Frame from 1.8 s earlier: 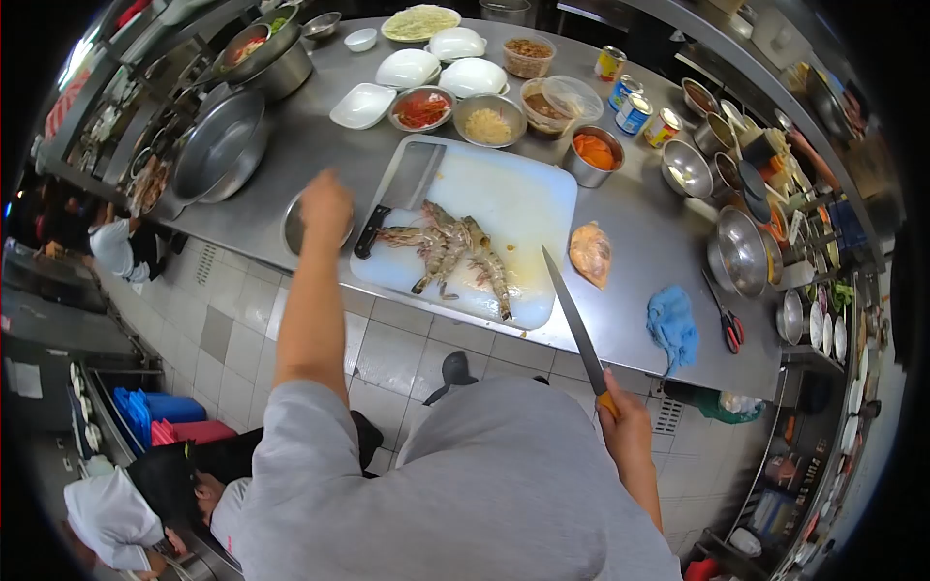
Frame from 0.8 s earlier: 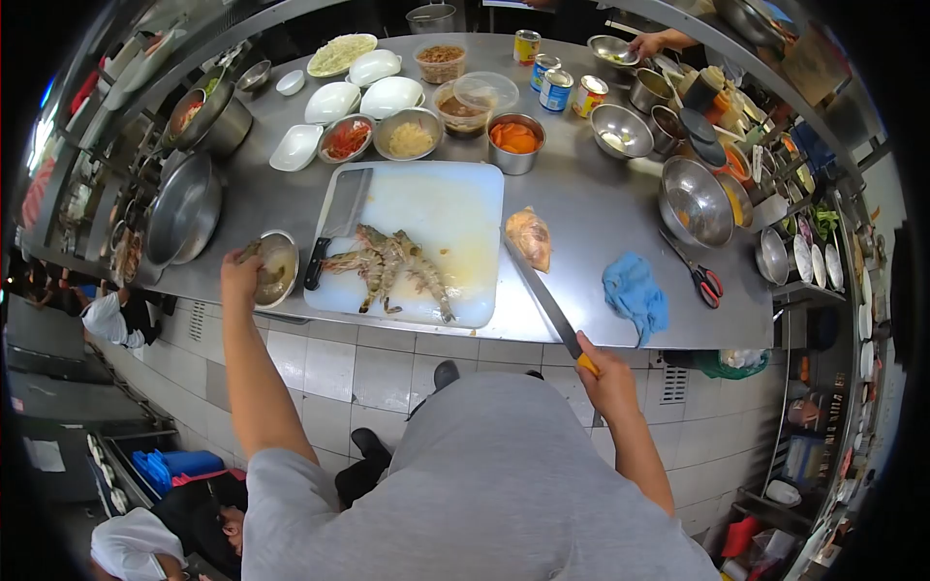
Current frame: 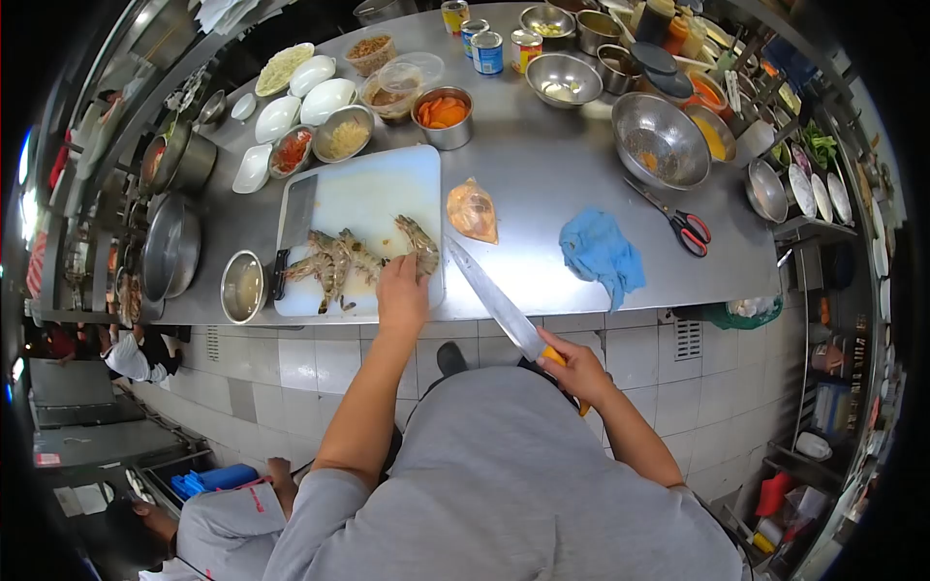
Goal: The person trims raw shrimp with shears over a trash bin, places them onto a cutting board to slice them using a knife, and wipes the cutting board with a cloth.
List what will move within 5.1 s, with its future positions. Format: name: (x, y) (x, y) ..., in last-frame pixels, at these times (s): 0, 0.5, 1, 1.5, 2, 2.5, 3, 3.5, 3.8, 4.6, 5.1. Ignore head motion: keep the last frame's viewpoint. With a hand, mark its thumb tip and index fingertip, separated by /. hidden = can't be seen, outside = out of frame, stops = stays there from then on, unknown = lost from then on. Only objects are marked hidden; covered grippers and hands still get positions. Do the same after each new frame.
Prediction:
long knife with yellow handle: (513, 320) (505, 312) (502, 309) (507, 308) (514, 312) (504, 319) (495, 318) (496, 318) (500, 317) (484, 295) (470, 289)
left hand: (427, 275)/(413, 249) (419, 275)/(415, 255) (421, 271)/(420, 251) (421, 269)/(417, 247) (422, 272)/(422, 251) (422, 269)/(420, 255) (422, 264)/(418, 259) (419, 267)/(412, 260) (419, 269)/(416, 263) (410, 237)/(412, 243) (399, 217)/(379, 207)
right hand: (540, 360)/(540, 325) (534, 346)/(528, 312) (529, 348)/(525, 310) (537, 344)/(528, 307) (543, 346)/(533, 306) (535, 357)/(525, 317) (518, 354)/(512, 315) (522, 352)/(515, 315) (531, 352)/(522, 313) (528, 340)/(511, 306) (537, 342)/(504, 309)

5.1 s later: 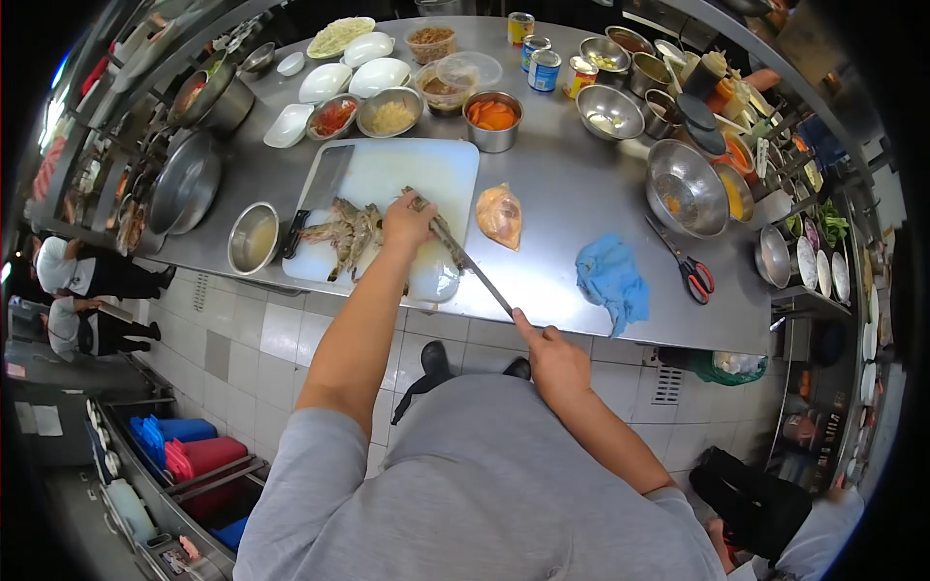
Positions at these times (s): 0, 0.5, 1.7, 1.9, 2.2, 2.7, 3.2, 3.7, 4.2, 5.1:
long knife with yellow handle: (490, 286) (488, 289) (482, 277) (479, 274) (477, 272) (488, 274) (494, 287) (489, 274) (488, 264) (544, 287)
raw shrimp: (434, 224) (436, 224) (434, 217) (436, 216) (437, 216) (444, 212) (444, 200) (435, 181) (436, 180) (339, 166)
left hand: (433, 203)/(413, 191) (434, 211)/(414, 190) (427, 210)/(418, 188) (427, 212)/(417, 189) (429, 213)/(416, 187) (441, 210)/(418, 180) (448, 208)/(419, 184) (443, 190)/(409, 157) (444, 188)/(410, 154) (344, 172)/(331, 150)
right hand: (542, 350)/(518, 312) (536, 354)/(516, 314) (522, 335)/(510, 295) (526, 336)/(505, 294) (520, 338)/(502, 293) (529, 340)/(514, 296) (539, 367)/(524, 318) (532, 341)/(519, 295) (530, 335)/(514, 289) (541, 353)/(552, 316)

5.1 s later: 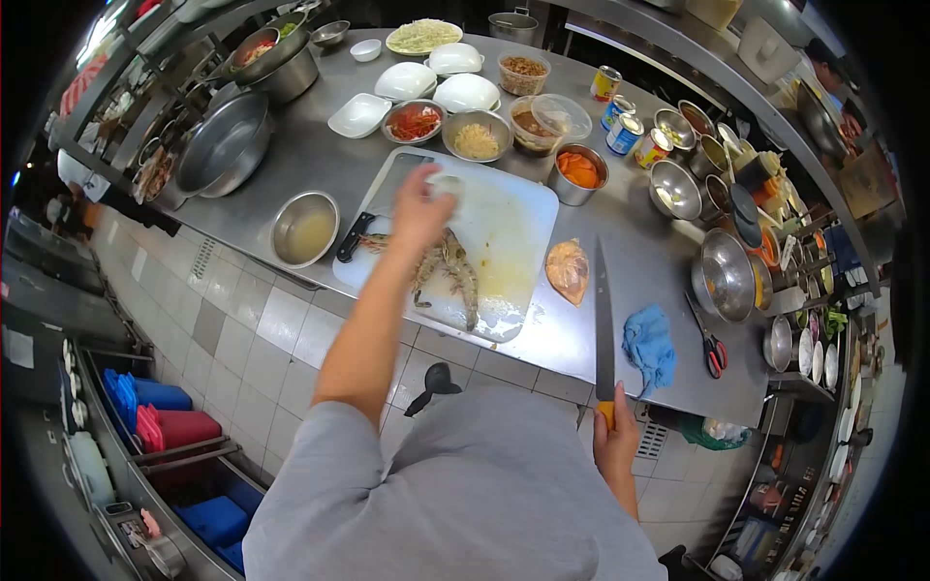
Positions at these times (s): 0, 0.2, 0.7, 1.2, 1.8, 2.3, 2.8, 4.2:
long knife with yellow handle: (604, 349) (615, 343) (615, 336) (601, 306) stops
raw shrimp: (443, 186) (324, 201) (305, 230) (305, 230) (305, 230) hidden hidden hidden
raw shrimp: (464, 276) (464, 276) (468, 277) (470, 251) (448, 248) (307, 190) hidden hidden
bunch of raw shrimp: (421, 261) (421, 261) (421, 261) (421, 261) (421, 261) (421, 261) (411, 254) (295, 230)
left hand: (449, 195)/(435, 166) (329, 199)/(323, 182) (462, 270)/(440, 225) (468, 271)/(447, 217) (453, 260)/(447, 225) (316, 210)/(324, 184) (390, 246)/(391, 222) (324, 256)/(323, 241)
right hand: (599, 410)/(619, 380) (603, 402)/(627, 375) (601, 387)/(623, 362) (575, 336)/(587, 308) (459, 228)/(463, 226) (374, 193)/(373, 188) (439, 244)/(444, 240) (432, 317)/(435, 302)

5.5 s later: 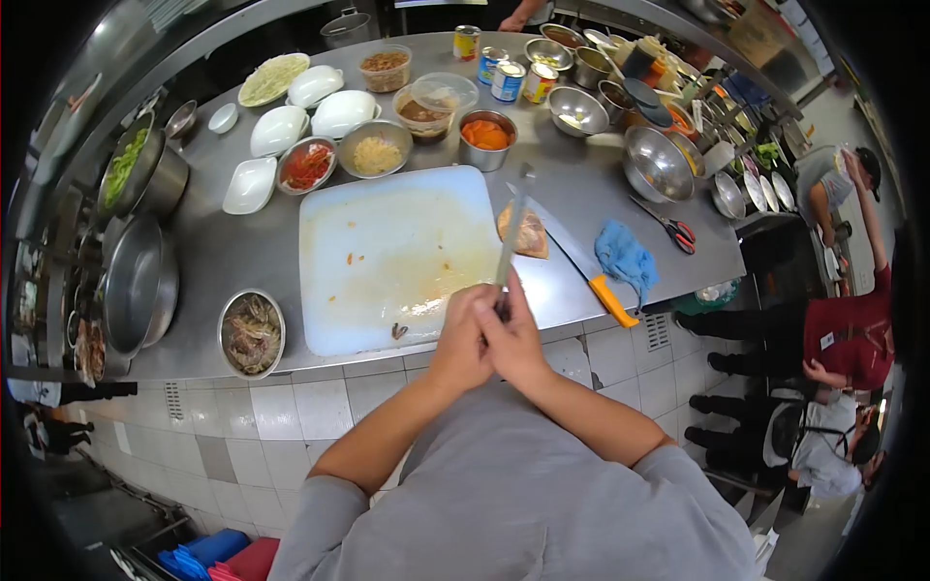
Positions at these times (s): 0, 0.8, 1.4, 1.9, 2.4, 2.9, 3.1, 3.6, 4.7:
cleaver with black handle: (510, 240) (490, 237) (455, 266) (373, 360) (662, 240) (729, 293) (711, 268) (671, 291) (396, 372)
blue cloth: (625, 257) (625, 257) (625, 257) (625, 257) (625, 257) (547, 203) (451, 238) (356, 235) (348, 392)
left hand: (499, 324)/(484, 285) (393, 308)/(351, 283) (422, 314)/(361, 308) (368, 344)/(300, 338) (617, 273)/(622, 248) (537, 204)/(531, 185) (440, 258)/(449, 238) (362, 212)/(354, 193) (332, 397)/(322, 388)
right hand: (478, 299)/(496, 266) (506, 245)/(523, 253) (476, 271)/(496, 267) (412, 361)/(421, 348) (675, 264)/(676, 268) (728, 311)/(722, 317) (715, 287)/(710, 294) (676, 313)/(670, 319) (424, 401)/(421, 394)

